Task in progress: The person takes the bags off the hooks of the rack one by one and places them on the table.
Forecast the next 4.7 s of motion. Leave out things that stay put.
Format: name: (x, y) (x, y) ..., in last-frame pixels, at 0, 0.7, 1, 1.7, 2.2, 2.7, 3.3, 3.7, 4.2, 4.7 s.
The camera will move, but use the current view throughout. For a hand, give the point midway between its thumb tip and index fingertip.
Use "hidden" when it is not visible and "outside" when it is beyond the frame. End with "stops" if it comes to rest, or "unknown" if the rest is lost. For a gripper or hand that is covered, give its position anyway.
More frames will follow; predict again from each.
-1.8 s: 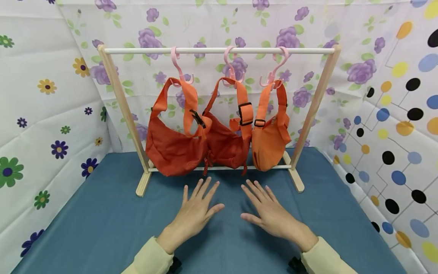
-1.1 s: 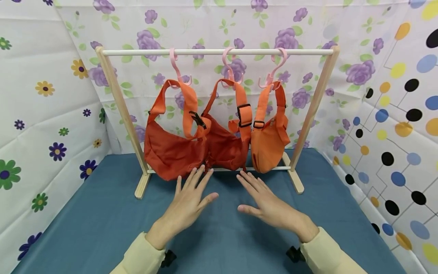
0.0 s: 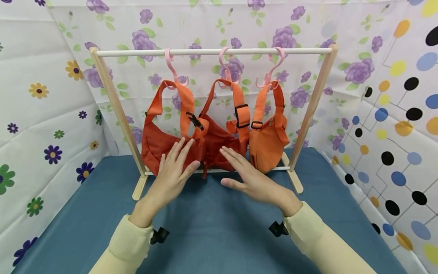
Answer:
large red-orange sling bag with braided zipper pulls: (166, 151) (166, 151) (166, 151) (166, 151) (166, 151) (166, 151) (166, 151) (175, 155) (174, 155) (173, 159)
right hand: (218, 164) (211, 142) (206, 129) (198, 111) (193, 96) (188, 77) (171, 59) (164, 55) stops

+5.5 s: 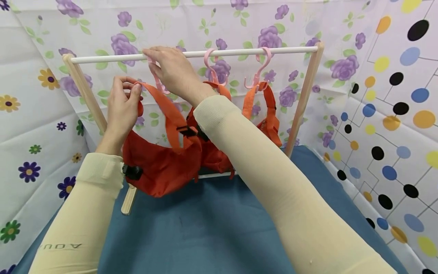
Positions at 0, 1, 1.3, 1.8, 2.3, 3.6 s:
large red-orange sling bag with braided zipper pulls: (162, 167) (153, 178) (149, 182) (148, 184) (146, 188) (133, 204)
left hand: (139, 84) (133, 84) (133, 85) (130, 88) (127, 91) (104, 108)
right hand: (145, 60) (145, 60) (144, 59) (151, 78) (178, 125) (179, 175)

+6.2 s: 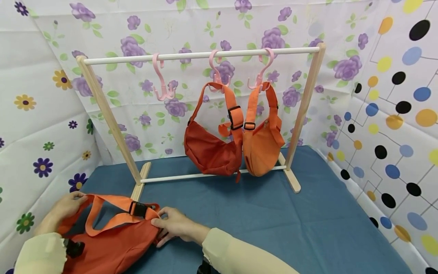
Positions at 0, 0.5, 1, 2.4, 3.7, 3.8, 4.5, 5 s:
large red-orange sling bag with braided zipper pulls: (109, 246) (110, 245) (110, 247) (94, 246) stops
right hand: (152, 217) (151, 219) (152, 219) (190, 189) (228, 151) (230, 147) (240, 127) (239, 106)

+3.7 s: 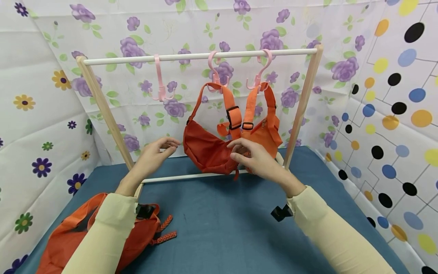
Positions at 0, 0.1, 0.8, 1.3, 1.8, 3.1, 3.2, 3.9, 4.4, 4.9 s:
small red-orange waist bag: (210, 151) (210, 151) (210, 151) (210, 151) (210, 151) (210, 151) (210, 151) (210, 152) (210, 157) (209, 161)
left hand: (177, 145) (179, 143) (187, 132) (191, 119) (194, 107) (200, 93) (201, 92) (203, 93) (201, 95) (196, 100)
right hand: (226, 151) (229, 147) (239, 127) (238, 107) (235, 91) (216, 62) (214, 61) (208, 58) stops

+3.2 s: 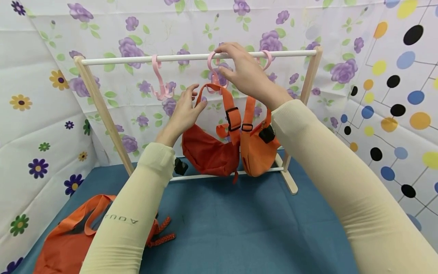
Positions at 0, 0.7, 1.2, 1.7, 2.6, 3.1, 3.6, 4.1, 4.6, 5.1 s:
small red-orange waist bag: (210, 154) (209, 153) (209, 158) (208, 162) (210, 159) (209, 165) (203, 168) (196, 171) (191, 171) (190, 175)
left hand: (201, 93) (203, 93) (200, 96) (195, 101) (203, 84) (205, 82) (198, 82) (191, 85) (183, 83) (182, 84)
right hand: (213, 62) (207, 59) (206, 58) (206, 59) (206, 59) (206, 59) (206, 58) (224, 58) (224, 106) (222, 155)

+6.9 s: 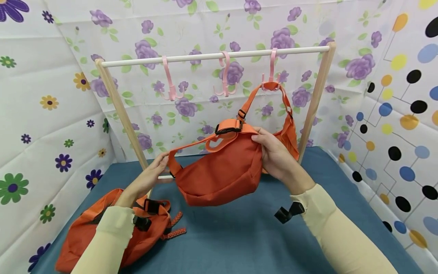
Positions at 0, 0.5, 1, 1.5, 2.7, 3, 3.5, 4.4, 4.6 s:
small red-orange waist bag: (220, 174) (226, 178) (224, 187) (223, 209) (222, 222) stops
left hand: (170, 154) (177, 158) (176, 164) (179, 182) (184, 198) (184, 197) (186, 196) (204, 181) (207, 179)
right hand: (244, 135) (255, 137) (260, 159) (260, 182) (256, 195) (256, 194) (258, 192) (260, 186) (262, 184)

